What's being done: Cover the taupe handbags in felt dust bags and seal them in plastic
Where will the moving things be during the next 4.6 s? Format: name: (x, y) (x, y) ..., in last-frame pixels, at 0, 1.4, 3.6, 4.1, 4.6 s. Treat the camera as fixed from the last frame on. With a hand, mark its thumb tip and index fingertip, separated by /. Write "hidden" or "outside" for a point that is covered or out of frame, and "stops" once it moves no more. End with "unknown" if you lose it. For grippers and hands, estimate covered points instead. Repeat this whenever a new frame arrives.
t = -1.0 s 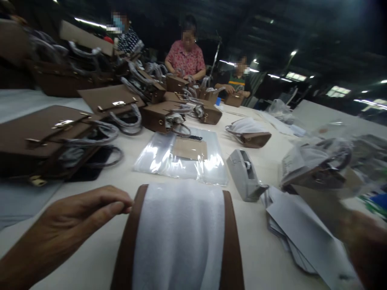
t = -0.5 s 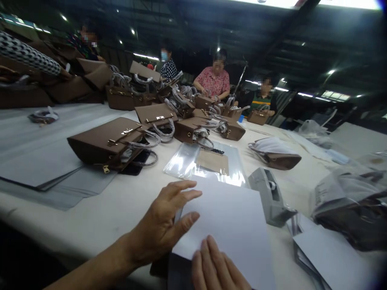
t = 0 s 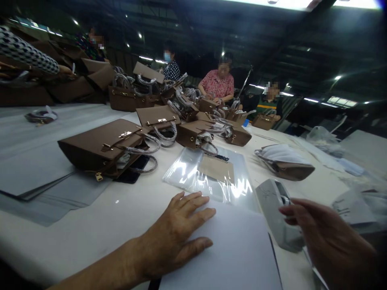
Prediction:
white paper sheet: (221, 250) (219, 221) stops
clear plastic bag with dudlin logo: (210, 173) (212, 175) (217, 178) (218, 179) (221, 179)
left hand: (206, 242)/(215, 213) (206, 180)/(205, 182) (187, 183)/(188, 176) (187, 180)/(191, 179) (190, 172)/(191, 175)
right hand: (290, 223)/(287, 203) (219, 184)/(220, 183) (266, 219)/(269, 218) (263, 209)/(266, 212) (260, 207)/(257, 215)

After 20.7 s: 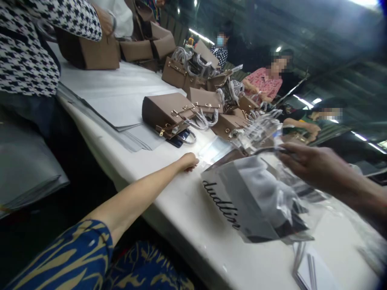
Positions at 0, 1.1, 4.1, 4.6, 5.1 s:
taupe handbag with white felt wrap: (257, 197) (247, 191) (277, 220) (266, 214) (271, 201)
white paper sheet: (242, 201) (225, 182) (251, 220) (246, 214) (257, 210)
clear plastic bag with dudlin logo: (257, 189) (248, 186) (283, 215) (276, 210) (279, 197)
left hand: (201, 157)/(198, 159) (213, 252)/(215, 255) (336, 199)/(310, 189) (322, 189)/(296, 181) (347, 157)/(314, 153)

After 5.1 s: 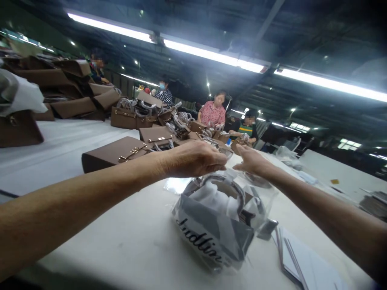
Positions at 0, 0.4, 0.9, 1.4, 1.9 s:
taupe handbag with white felt wrap: (216, 216) (222, 212) (221, 213) (222, 202) (246, 250)
white paper sheet: (209, 232) (213, 229) (210, 233) (212, 218) (223, 232)
clear plastic bag with dudlin logo: (221, 209) (226, 205) (224, 207) (227, 195) (252, 236)
left hand: (224, 170)/(214, 171) (239, 164)/(234, 166) (231, 166)/(223, 169) (239, 152)/(233, 155) (245, 157)/(236, 163)
right hand: (236, 167)/(235, 149) (239, 153)/(237, 152) (240, 165)/(242, 154) (237, 160)/(237, 158) (249, 169)/(248, 170)

